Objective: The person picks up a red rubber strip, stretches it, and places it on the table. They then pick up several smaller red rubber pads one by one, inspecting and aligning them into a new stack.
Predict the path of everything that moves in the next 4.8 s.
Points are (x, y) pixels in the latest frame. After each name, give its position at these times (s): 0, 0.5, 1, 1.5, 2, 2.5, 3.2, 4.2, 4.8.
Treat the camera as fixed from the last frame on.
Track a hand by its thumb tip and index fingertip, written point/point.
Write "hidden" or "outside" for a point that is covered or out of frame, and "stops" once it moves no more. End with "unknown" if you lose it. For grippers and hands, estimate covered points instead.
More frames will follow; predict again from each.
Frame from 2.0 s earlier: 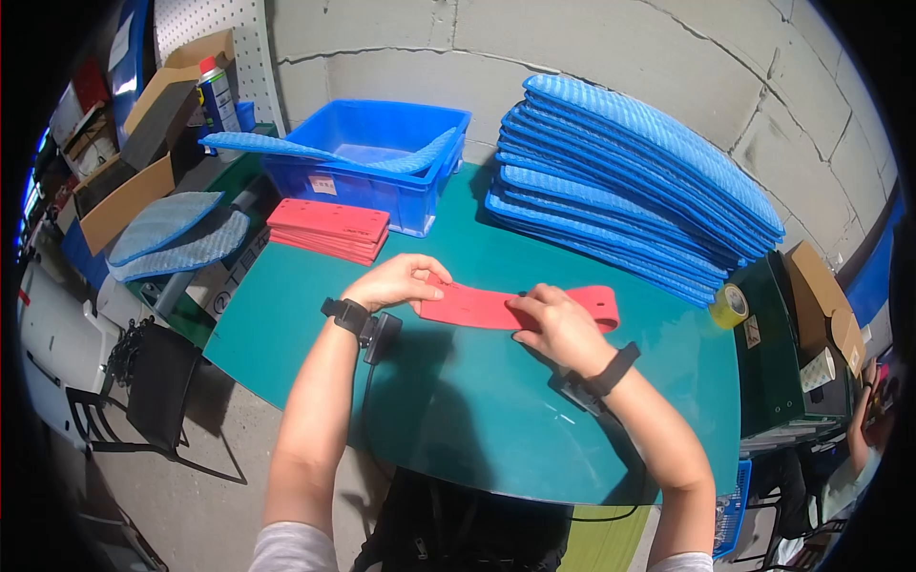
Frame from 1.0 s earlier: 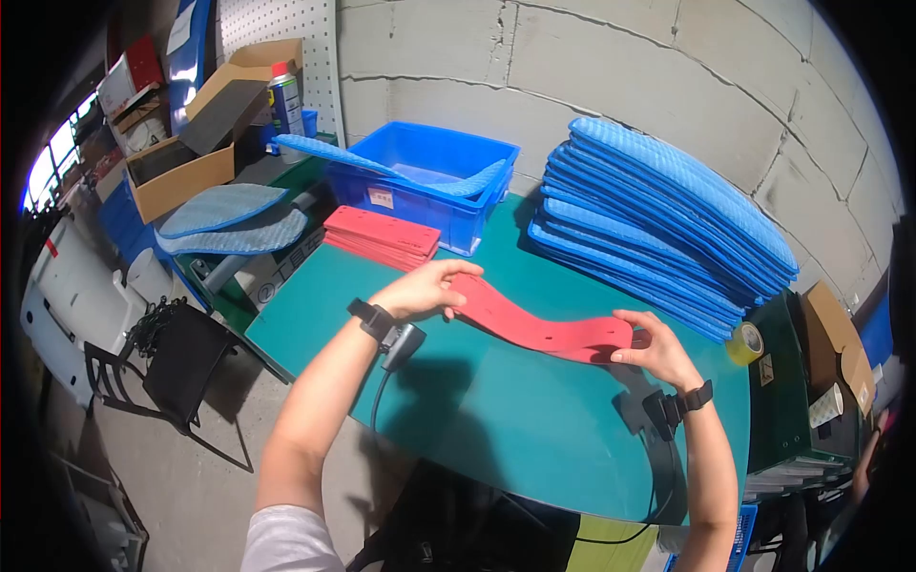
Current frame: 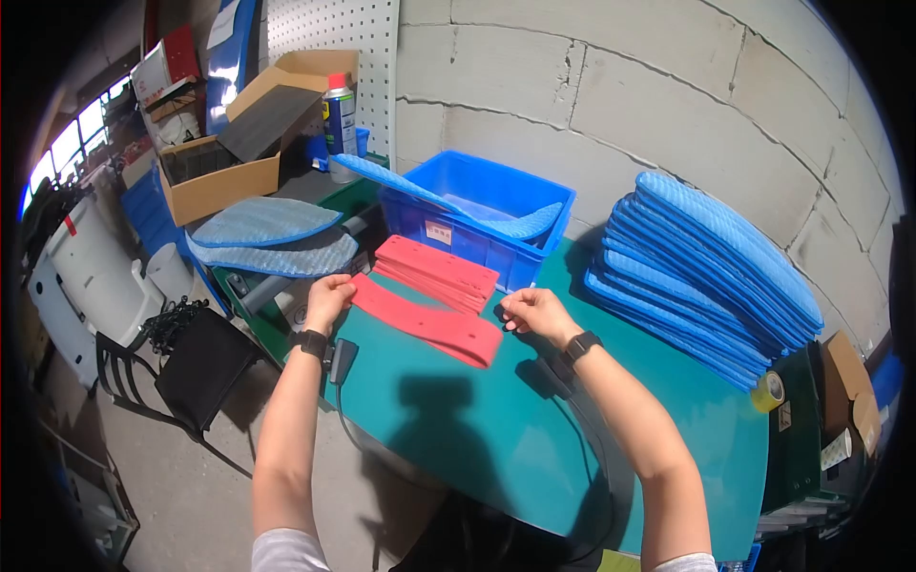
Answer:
stack of red rubber pads: (437, 273) (437, 273) (436, 275) (450, 277) (571, 313) (702, 372) (722, 372) (753, 365) (753, 382)
left hand: (351, 284)/(351, 278) (389, 263)/(380, 251) (392, 251)/(387, 254) (401, 248)/(396, 240) (520, 280)/(508, 256) (655, 349)/(647, 324) (662, 337)/(652, 335) (681, 375)/(690, 363) (648, 384)/(660, 351)
right hand: (504, 302)/(504, 308) (482, 282)/(490, 299) (477, 275)/(478, 292) (494, 283)/(489, 288) (616, 314)/(604, 314) (723, 376)/(714, 374) (730, 369)/(730, 359) (716, 399)/(712, 370) (713, 410)/(734, 367)

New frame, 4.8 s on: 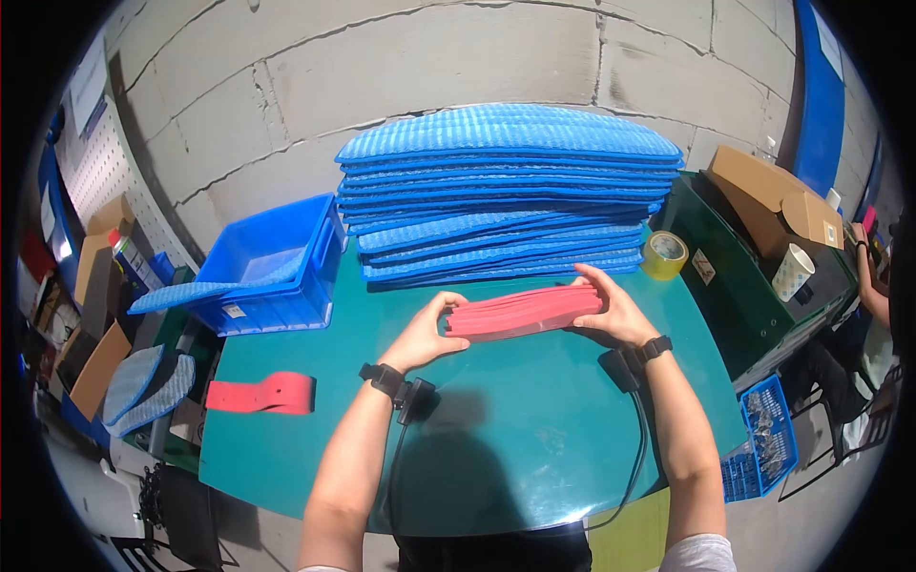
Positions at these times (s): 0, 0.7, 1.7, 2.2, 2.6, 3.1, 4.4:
stack of red rubber pads: (524, 313) (523, 302) (517, 291) stops
red rubber pad with holes: hidden hidden (516, 291) (517, 288) (502, 299) (498, 299) (517, 321)
left hand: (469, 344)/(467, 302) (474, 316)/(458, 283) (462, 310)/(448, 277) (461, 293)/(457, 267) (445, 279)/(450, 256) (429, 280)/(435, 258) (445, 330)/(446, 326)
right hand: (574, 327)/(577, 265) (584, 293)/(586, 265) (581, 292)/(590, 273) (574, 290)/(578, 265) (562, 312)/(568, 273) (564, 319)/(563, 305) (593, 300)/(581, 298)

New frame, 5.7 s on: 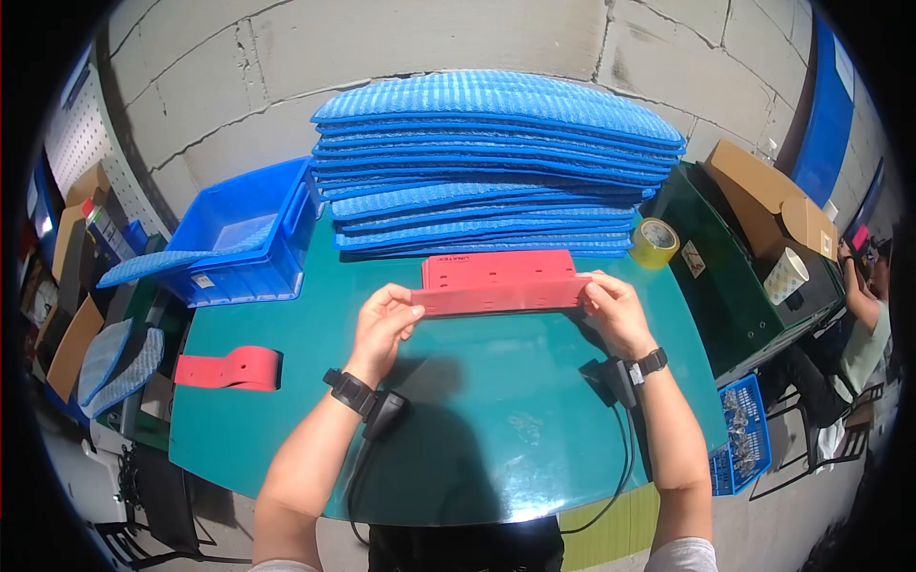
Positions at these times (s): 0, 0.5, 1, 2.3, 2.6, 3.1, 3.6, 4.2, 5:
red rubber pad with holes: (499, 297) (497, 303) (498, 320) (497, 307) (496, 319) (492, 298) stops
left hand: (420, 308)/(414, 302) (417, 304)/(415, 299) (415, 307)/(424, 287) (405, 296)/(416, 285) stops
right hand: (586, 287)/(573, 281) (582, 290)/(571, 281) (588, 297)/(570, 292) (574, 310)/(573, 274) (561, 316)/(564, 293) (574, 290)/(576, 295) stops

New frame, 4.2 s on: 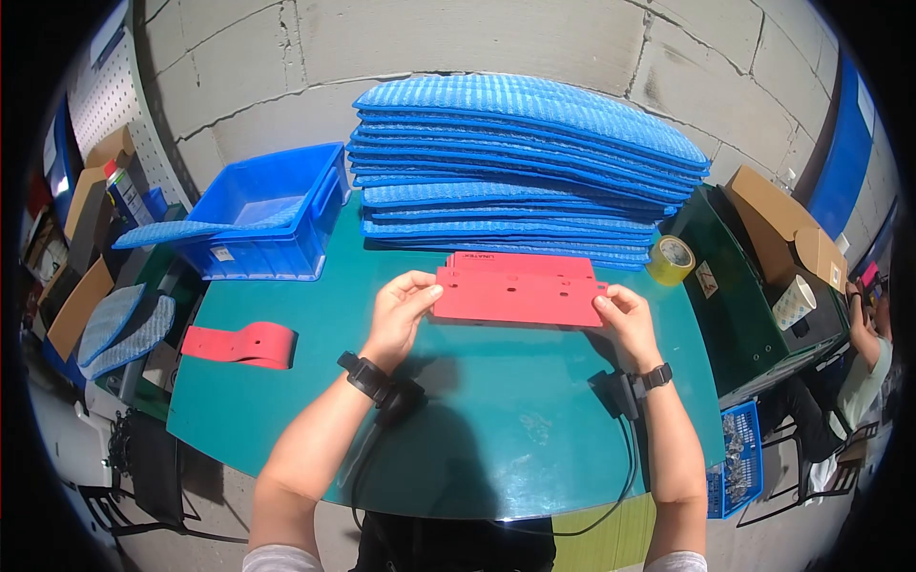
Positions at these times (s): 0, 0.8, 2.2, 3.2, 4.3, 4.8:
red rubber pad with holes: (518, 297) (517, 298) (523, 294) (535, 317) (525, 295) (519, 298)
left hand: (437, 288)/(441, 282) (435, 287)/(440, 279) (437, 285)/(436, 275) (470, 313)/(478, 293) (448, 299)/(450, 268) (439, 297)/(438, 285)
right hand: (596, 298)/(593, 299) (599, 298)/(596, 300) (605, 301)/(601, 291) (591, 321)/(584, 312) (600, 305)/(599, 296) (602, 307)/(601, 302)

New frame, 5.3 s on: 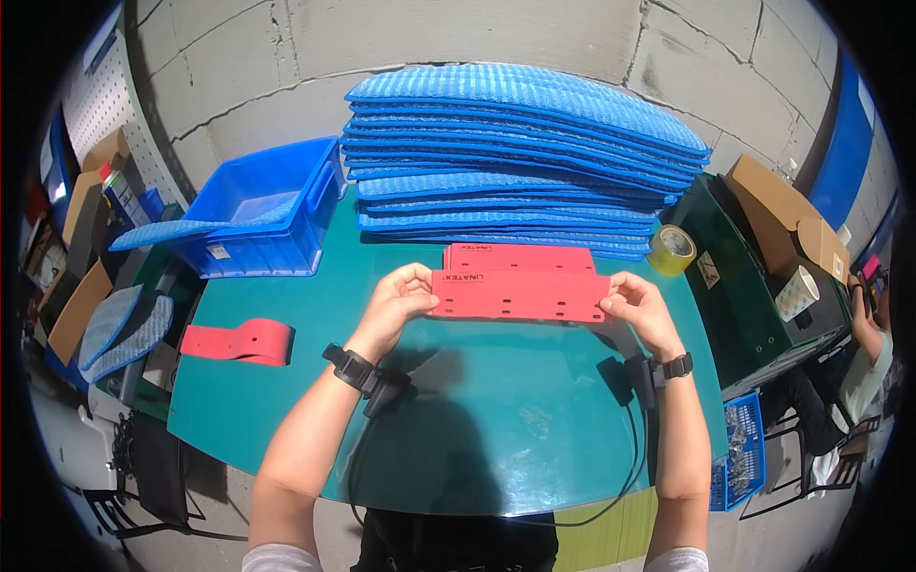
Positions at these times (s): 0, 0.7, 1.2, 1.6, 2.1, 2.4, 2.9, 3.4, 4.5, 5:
red rubber pad with holes: (518, 296) (516, 299) (517, 294) (516, 295) (512, 335) (511, 345) stops
left hand: (436, 299)/(435, 286) (431, 295)/(428, 285) (434, 293)/(430, 283) (433, 294)/(430, 282) (435, 322)/(442, 304) (430, 326)/(431, 317) (433, 361)/(444, 319) (437, 354)/(444, 324) (458, 279)/(449, 245) (454, 278)/(453, 239)
right hand: (603, 303)/(603, 293) (604, 308)/(605, 297) (604, 305)/(602, 287) (604, 304)/(602, 288) (595, 328)/(597, 332) (591, 335)/(596, 339) (586, 366)/(584, 323) (584, 350)/(586, 331) (593, 276)/(594, 262) (594, 276)/(597, 259)

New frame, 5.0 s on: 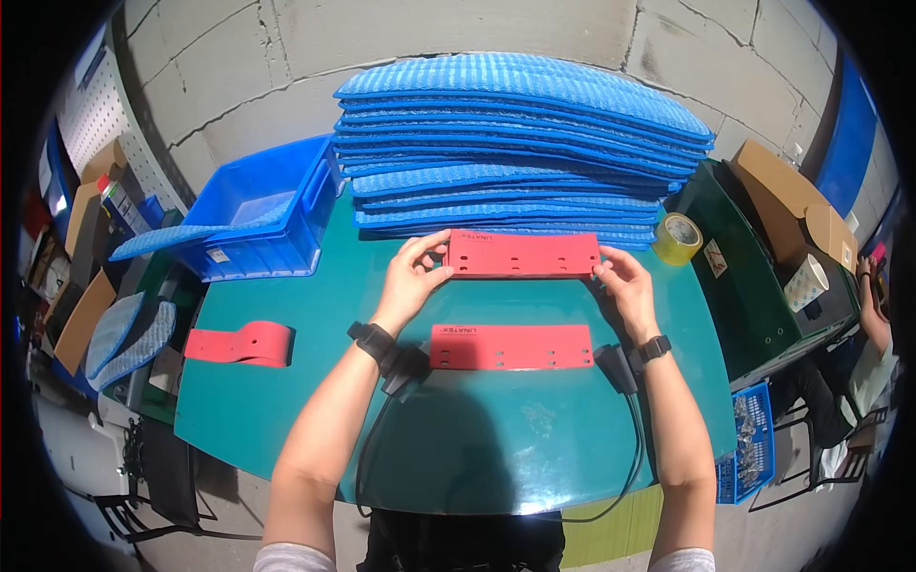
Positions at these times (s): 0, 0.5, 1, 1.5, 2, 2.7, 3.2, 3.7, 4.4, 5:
red rubber pad with holes: (522, 253) (522, 256) (521, 263) (522, 271) (526, 273) (524, 277) (525, 275) (522, 282) (519, 278) (513, 285)
left hand: (452, 274)/(449, 234) (447, 266)/(448, 246) (442, 266)/(446, 260) (434, 271)/(439, 263) (435, 272)/(440, 265) (434, 274)/(437, 268) (435, 273)/(438, 266) (435, 274)/(438, 266) (435, 274)/(439, 266) (425, 267)/(433, 264)
right hand: (597, 268)/(599, 249) (602, 266)/(600, 249) (602, 269)/(596, 259) (608, 282)/(600, 276) (615, 284)/(607, 277) (609, 288)/(606, 284) (609, 286)/(606, 284) (608, 285)/(603, 279) (602, 283)/(599, 263) (593, 300)/(584, 268)

